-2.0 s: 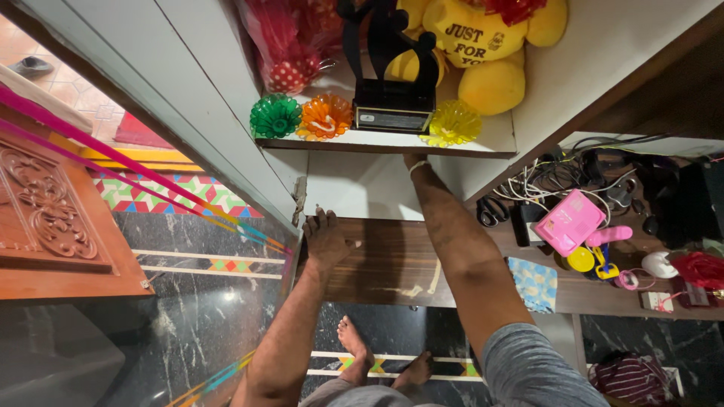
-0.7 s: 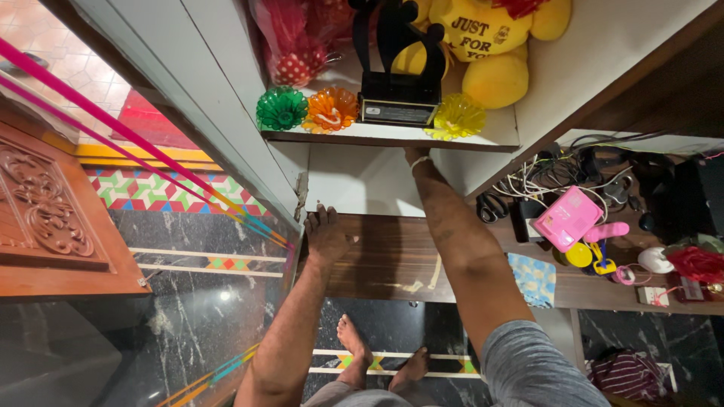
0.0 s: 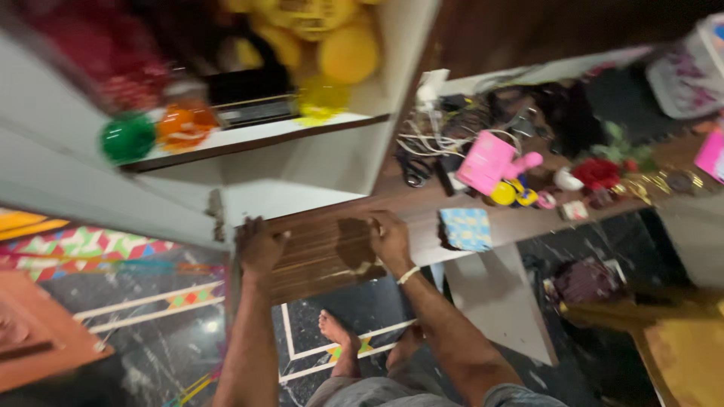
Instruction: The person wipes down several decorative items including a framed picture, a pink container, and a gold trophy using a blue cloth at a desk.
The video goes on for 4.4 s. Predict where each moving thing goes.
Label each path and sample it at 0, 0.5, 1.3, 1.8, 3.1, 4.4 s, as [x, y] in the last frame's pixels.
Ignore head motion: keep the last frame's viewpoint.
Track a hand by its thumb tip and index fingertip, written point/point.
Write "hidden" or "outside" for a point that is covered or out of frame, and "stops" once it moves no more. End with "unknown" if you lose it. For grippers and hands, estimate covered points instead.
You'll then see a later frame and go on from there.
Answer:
pink toy telephone base: [485, 162] [485, 162] [504, 181] [503, 206] [458, 267] [482, 261]
blue checkered cloth: [466, 228] [466, 228] [466, 228] [466, 228] [460, 235] [473, 264]
left hand: [287, 235]/[259, 219] [392, 259]/[369, 239] [437, 267]/[423, 252] [448, 259]/[439, 245] [435, 251]/[475, 250] [476, 262]/[488, 242]
right hand: [371, 221]/[368, 213] [489, 204]/[496, 195] [497, 204]/[500, 199] [533, 232]/[533, 229] [491, 246]/[495, 226] [524, 300]/[524, 278]

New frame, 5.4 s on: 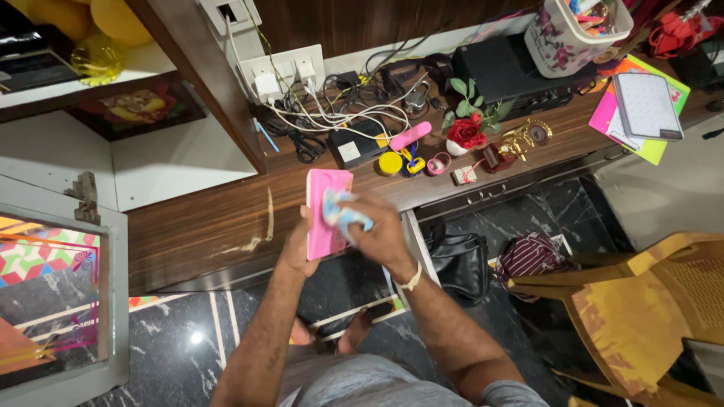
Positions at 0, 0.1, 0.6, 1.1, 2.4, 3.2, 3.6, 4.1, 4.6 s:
pink toy telephone base: [327, 213] [333, 217] [323, 200] [333, 203] [327, 205] [362, 221] [367, 220] [405, 227] [403, 219]
blue checkered cloth: [343, 214] [353, 193] [337, 251] [336, 212] [340, 244] [382, 247] [411, 220] [443, 208] [395, 181]
left hand: [303, 212]/[334, 205] [314, 215]/[340, 209] [297, 193]/[335, 194] [311, 201]/[339, 202] [313, 211]/[331, 193] [372, 280]/[354, 195] [378, 275]/[362, 196] [406, 261]/[398, 189] [403, 268]/[392, 189]
right hand: [346, 230]/[330, 209] [357, 205]/[347, 180] [343, 261]/[330, 242] [349, 230]/[326, 203] [356, 258]/[338, 230] [389, 256]/[383, 229] [410, 237]/[409, 206] [454, 228]/[455, 191] [408, 215]/[402, 198]

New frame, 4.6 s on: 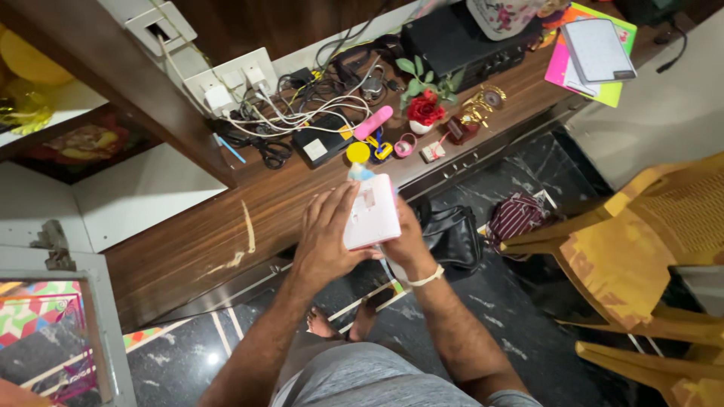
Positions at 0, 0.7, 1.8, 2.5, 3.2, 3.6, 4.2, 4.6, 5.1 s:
pink toy telephone base: [371, 211] [293, 211] [256, 232] [294, 222] [301, 216] [299, 218] [290, 219] [277, 230] [264, 230]
blue checkered cloth: [361, 173] [329, 220] [288, 284] [339, 249] [333, 251] [333, 254] [330, 246] [328, 233] [291, 246]
left hand: [382, 260]/[354, 184] [305, 232]/[283, 205] [229, 230]/[268, 218] [257, 224]/[277, 210] [317, 231]/[289, 209] [315, 235]/[286, 210] [316, 234]/[264, 203] [249, 233]/[281, 210] [228, 228]/[257, 203]
right hand: [379, 206]/[371, 189] [333, 239]/[328, 214] [310, 298]/[277, 287] [343, 230]/[331, 220] [329, 237]/[325, 227] [329, 240]/[323, 230] [317, 252]/[324, 236] [333, 238]/[333, 214] [290, 260]/[279, 231]

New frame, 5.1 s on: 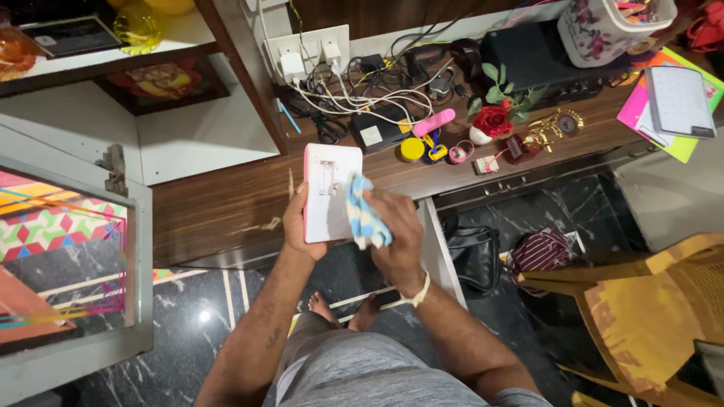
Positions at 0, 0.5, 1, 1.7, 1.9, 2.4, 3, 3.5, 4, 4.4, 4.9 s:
pink toy telephone base: [331, 193] [291, 181] [308, 191] [329, 181] [337, 177] [362, 177] [337, 182] [334, 177] [327, 185] stops
pink toy telephone handset: [433, 122] [433, 122] [433, 122] [433, 122] [433, 122] [433, 122] [433, 122] [433, 122] [433, 122] [453, 112] [458, 104]
blue checkered cloth: [365, 213] [342, 204] [364, 167] [369, 167] [373, 173] [379, 179] [403, 192] [397, 174] stops
left hand: [302, 183]/[331, 167] [266, 173]/[295, 155] [281, 172]/[320, 167] [330, 174]/[331, 173] [351, 182]/[323, 154] [368, 170]/[362, 158] [355, 191]/[328, 165] [356, 184]/[327, 160] [401, 155]/[385, 127] [447, 119]/[445, 105] [456, 113]/[449, 92]
right hand: [359, 225]/[360, 195] [348, 214]/[343, 193] [346, 200]/[349, 172] [355, 195]/[354, 166] [382, 182]/[370, 169] [371, 198]/[368, 173] [406, 199]/[404, 180] [395, 178]/[405, 174] [392, 182]/[402, 170] [392, 180]/[402, 173] [399, 178]/[407, 168]

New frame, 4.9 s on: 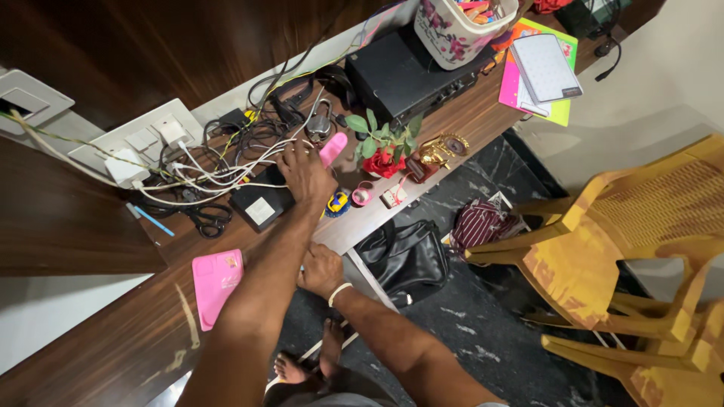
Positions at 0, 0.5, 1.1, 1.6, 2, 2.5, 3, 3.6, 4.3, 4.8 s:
pink toy telephone handset: [329, 154] [250, 284] [175, 327] [154, 344] [160, 350] [182, 345] [211, 336] [201, 305] [200, 308] [171, 326]
blue checkered cloth: [289, 255] [288, 257] [247, 295] [154, 391] [197, 332] [189, 366] [238, 307] [216, 365] [209, 397] [203, 376]
left hand: [329, 167]/[314, 148] [257, 297]/[254, 276] [146, 337]/[175, 317] [120, 361]/[146, 332] [127, 368]/[157, 338] [175, 370]/[169, 341] [196, 363]/[201, 331] [212, 327]/[199, 305] [179, 325]/[201, 304] [126, 343]/[190, 317]
right hand: [291, 263]/[297, 248] [288, 265]/[297, 250] [244, 300]/[245, 279] [173, 389]/[140, 382] [208, 337]/[185, 320] [206, 373]/[177, 363] [245, 318]/[230, 291] [235, 372]/[204, 349] [248, 404]/[206, 394] [212, 403]/[191, 363]

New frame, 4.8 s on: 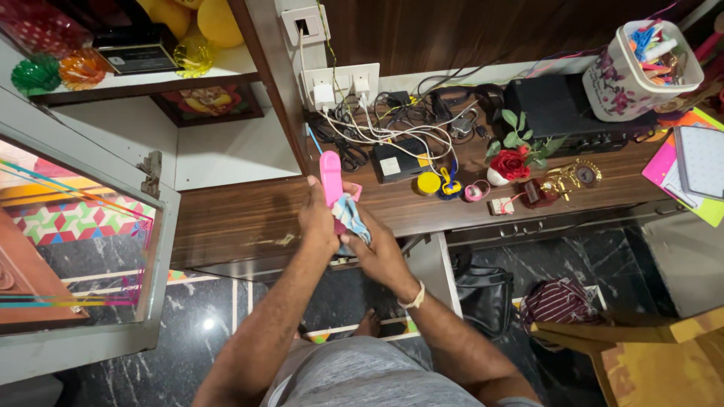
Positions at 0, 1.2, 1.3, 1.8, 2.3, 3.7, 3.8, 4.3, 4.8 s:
pink toy telephone handset: [333, 188] [343, 187] [343, 186] [367, 205] [374, 211] [317, 235] [318, 234] [357, 239] [386, 224]
blue checkered cloth: [351, 217] [383, 224] [372, 232] [398, 222] [395, 218] [389, 208] [392, 207] stops
left hand: [311, 178]/[347, 188] [335, 174]/[350, 167] [335, 174]/[349, 166] [370, 213]/[375, 195] [364, 216]/[380, 198] [328, 226]/[321, 213] [330, 227]/[321, 214] [363, 227]/[362, 217] [366, 214]/[334, 187]
right hand: [347, 238]/[349, 204] [385, 231]/[386, 208] [372, 244]/[369, 221] [401, 229]/[401, 213] [390, 223]/[393, 209] [377, 237]/[378, 203] [374, 234]/[378, 204] [361, 255]/[355, 238] [379, 239]/[384, 228]

